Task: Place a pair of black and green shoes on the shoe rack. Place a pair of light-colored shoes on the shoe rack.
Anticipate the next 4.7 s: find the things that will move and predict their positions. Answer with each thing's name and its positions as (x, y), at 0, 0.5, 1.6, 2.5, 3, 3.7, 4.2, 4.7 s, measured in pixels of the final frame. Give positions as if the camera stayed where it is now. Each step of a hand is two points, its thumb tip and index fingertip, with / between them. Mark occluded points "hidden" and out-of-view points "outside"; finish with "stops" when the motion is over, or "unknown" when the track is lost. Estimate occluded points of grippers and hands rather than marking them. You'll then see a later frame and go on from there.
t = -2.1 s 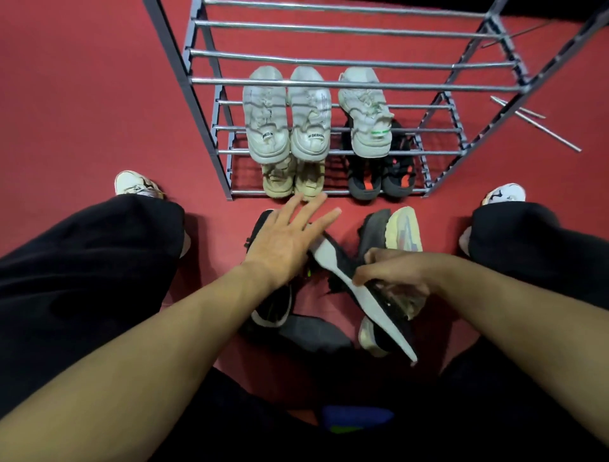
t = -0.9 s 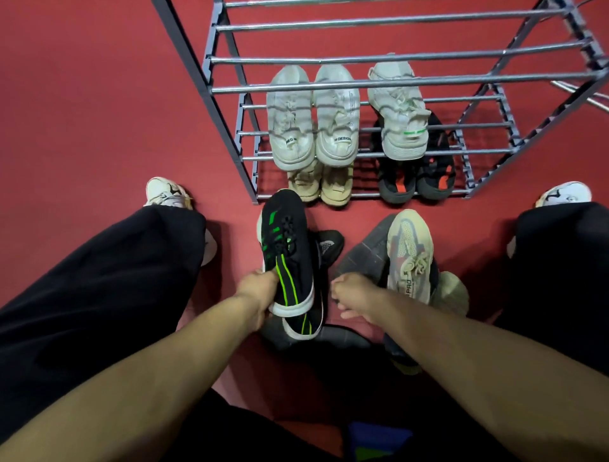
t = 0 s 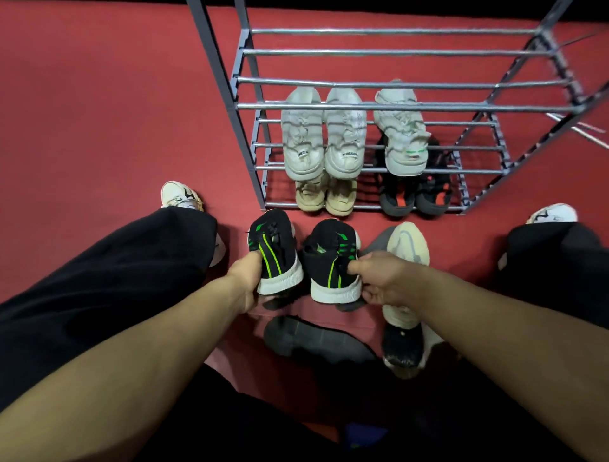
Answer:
black sneaker with green stripes: (274, 251) (287, 231) (289, 70) (284, 77) stops
black sneaker with green stripes: (333, 260) (403, 236) (344, 64) (340, 77) stops
cream sneaker: (407, 262) (407, 262) (407, 262) (407, 262) (406, 276) (342, 267) (354, 260) (354, 260)
white sneaker with dark sole: (403, 345) (403, 345) (403, 345) (403, 345) (403, 345) (411, 316) (405, 283) (382, 244)
left hand: (275, 251)/(284, 260) (281, 240)/(292, 249) (269, 75)/(282, 83) (361, 231)/(366, 229) (396, 299)/(383, 299) (331, 297)/(318, 297) (401, 326)/(383, 300) (385, 287)/(379, 275)
right hand: (346, 272)/(350, 268) (427, 261)/(422, 248) (371, 88)/(361, 79) (418, 254)/(403, 246) (419, 301)/(421, 295) (405, 316)/(415, 317) (394, 282)/(391, 277) (392, 293)/(384, 283)

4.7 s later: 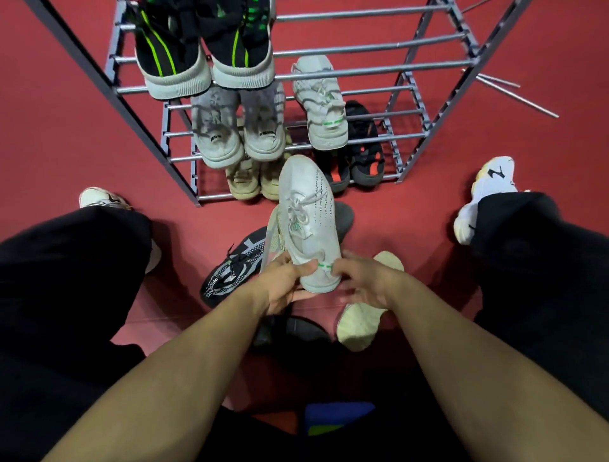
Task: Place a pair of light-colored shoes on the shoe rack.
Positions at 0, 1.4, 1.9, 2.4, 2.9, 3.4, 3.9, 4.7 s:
cream sneaker: (274, 238) (274, 238) (274, 238) (274, 238) (274, 238) (285, 251) (283, 253) (273, 238)
cream sneaker: (369, 303) (369, 303) (369, 303) (369, 303) (369, 303) (355, 273) (344, 268) (307, 242)
white sneaker with dark sole: (309, 223) (371, 88) (366, 91) (366, 104) stops
left hand: (320, 266)/(316, 254) (335, 144)/(326, 122) (332, 150)/(319, 120) (313, 246)/(319, 232) (288, 281)/(299, 275) (276, 288)/(277, 279) (265, 289)/(252, 280) (293, 261)/(293, 272)
right hand: (327, 272)/(321, 262) (393, 126)/(381, 122) (381, 117)/(378, 124) (381, 213)/(384, 214) (360, 302)/(387, 302) (351, 275)/(353, 274) (349, 285)/(350, 287) (314, 250)/(311, 256)

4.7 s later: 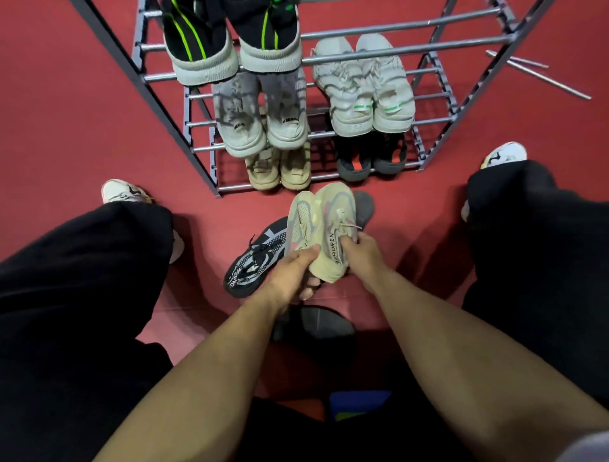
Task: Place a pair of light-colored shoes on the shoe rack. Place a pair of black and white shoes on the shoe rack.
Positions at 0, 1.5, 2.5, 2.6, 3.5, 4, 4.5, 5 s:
cream sneaker: (301, 227) (350, 228) outside outside outside (423, 10) (423, 10) hidden
cream sneaker: (332, 231) (295, 238) outside outside (373, 13) (373, 13) (373, 13) hidden
black and white patterned sneaker: (257, 259) (257, 259) (257, 259) (257, 259) (257, 259) (257, 259) (272, 251) (273, 255)
left hand: (321, 249)/(320, 260) (291, 254)/(291, 271) (384, 9)/(374, 16) outside (355, 27)/(335, 25) (266, 218)/(266, 206) (244, 261)/(228, 257) (251, 281)/(241, 272)
right hand: (340, 239)/(337, 245) (355, 224)/(359, 233) (490, 7)/(470, 6) outside (463, 10)/(462, 14) (346, 204)/(348, 216) (342, 248)/(343, 254) (315, 312)/(325, 310)

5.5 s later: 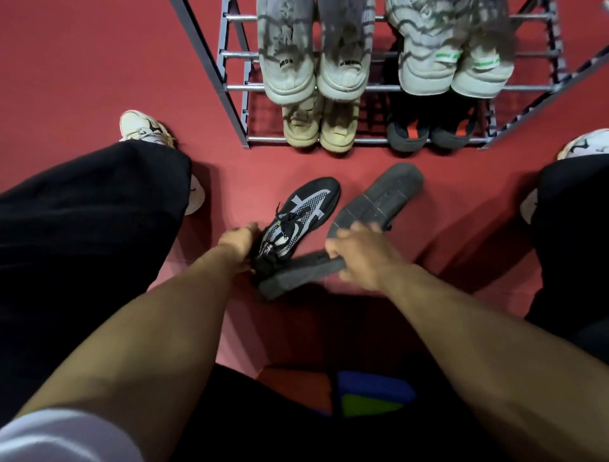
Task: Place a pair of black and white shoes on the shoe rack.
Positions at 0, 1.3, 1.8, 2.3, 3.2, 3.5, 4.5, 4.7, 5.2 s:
black and white patterned sneaker: (296, 223) (298, 211) (298, 211) (298, 211) (298, 211) (298, 211) (296, 232) (282, 223) (292, 188)
black and white patterned sneaker: hidden hidden (434, 377) (439, 379) (365, 225) (350, 214) (345, 215) (351, 209) (421, 189)
black shoe with orange marks: (309, 271) (325, 219) (326, 214) (327, 211) (326, 249) stops
left hand: (259, 224)/(258, 236) (310, 224)/(301, 224) (326, 241)/(300, 224) (326, 239)/(299, 223) (347, 235)/(354, 234) (338, 227)/(346, 223) (304, 239)/(293, 240) (280, 208)/(265, 227) (271, 214)/(284, 233)
right hand: (341, 270)/(335, 260) (347, 239)/(347, 244) unknown

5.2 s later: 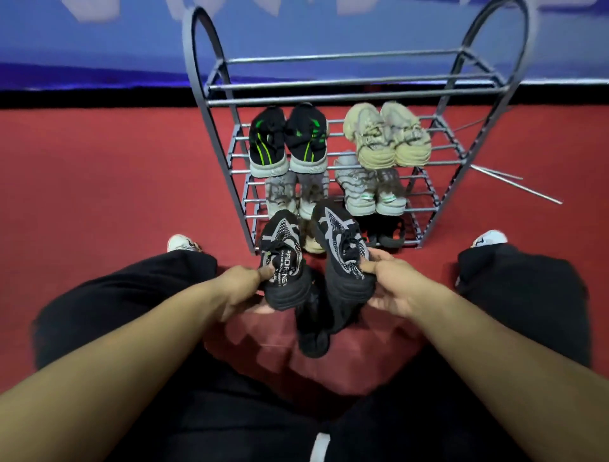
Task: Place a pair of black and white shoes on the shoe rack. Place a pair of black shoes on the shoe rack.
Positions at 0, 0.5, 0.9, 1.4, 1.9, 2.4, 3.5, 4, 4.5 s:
black and white patterned sneaker: (284, 259) (307, 128) (262, 72) (258, 84) (259, 85) (253, 78) stops
black and white patterned sneaker: (343, 251) (371, 112) (311, 58) (303, 78) (301, 87) (298, 75) stops
black shoe with orange marks: (313, 319) (313, 319) (313, 319) (313, 319) (313, 319) (313, 319) (310, 288) (304, 254) (304, 254)
black shoe with orange marks: (341, 310) (341, 310) (341, 310) (341, 310) (341, 310) (341, 310) (347, 263) (319, 267) (275, 295)
left hand: (273, 270)/(279, 282) (294, 132)/(302, 152) (246, 62)/(249, 89) (238, 69)/(246, 90) (235, 58)/(240, 96) (303, 233)/(300, 230) (298, 328)/(294, 323) (314, 302)/(315, 309) (270, 320)/(268, 328)
right hand: (353, 261)/(352, 250) (391, 121)/(388, 107) (315, 47)/(316, 48) (299, 69)/(305, 78) (306, 78)/(320, 81) (339, 255)/(342, 248) (358, 310)/(366, 296) (345, 279)/(337, 277) (326, 322)/(334, 333)

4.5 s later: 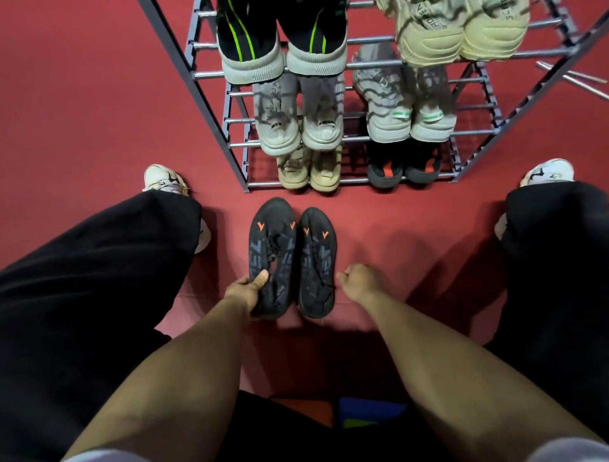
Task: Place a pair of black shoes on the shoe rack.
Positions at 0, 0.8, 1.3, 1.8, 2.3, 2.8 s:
black shoe with orange marks: (272, 257) (283, 249) (316, 219) outside outside outside
left hand: (270, 270)/(269, 278) (275, 247)/(272, 268) (302, 217)/(302, 238) outside outside outside
right hand: (338, 272)/(347, 281) (334, 243)/(335, 247) (440, 225)/(430, 225) unknown

